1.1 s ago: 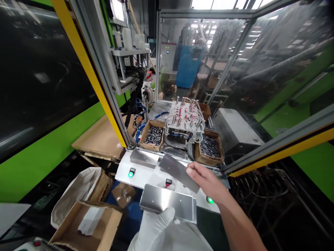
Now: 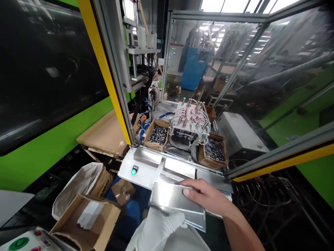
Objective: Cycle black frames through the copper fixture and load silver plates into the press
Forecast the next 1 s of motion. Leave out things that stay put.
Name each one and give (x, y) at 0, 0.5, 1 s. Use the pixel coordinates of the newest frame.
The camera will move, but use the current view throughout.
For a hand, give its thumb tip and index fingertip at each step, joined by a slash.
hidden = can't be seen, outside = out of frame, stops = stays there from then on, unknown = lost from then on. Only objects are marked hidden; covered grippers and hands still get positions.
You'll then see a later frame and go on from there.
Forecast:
silver plate: (176, 197) (179, 178) (180, 178)
left hand: (175, 203)/(177, 197) (170, 202)/(171, 197) (169, 201)/(170, 197)
right hand: (183, 191)/(179, 195) (188, 176)/(182, 176) (189, 176)/(182, 175)

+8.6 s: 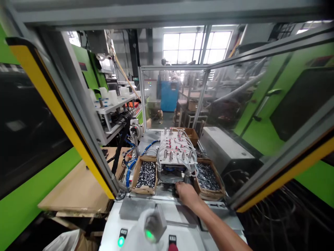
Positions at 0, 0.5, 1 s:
silver plate: (158, 222) (177, 189) (178, 188)
black frame: (176, 190) (193, 185) (195, 191)
left hand: (159, 242)/(156, 213) (173, 197)/(172, 189) (173, 197)/(176, 186)
right hand: (179, 189)/(176, 189) (200, 189)/(199, 193) (202, 198)/(201, 203)

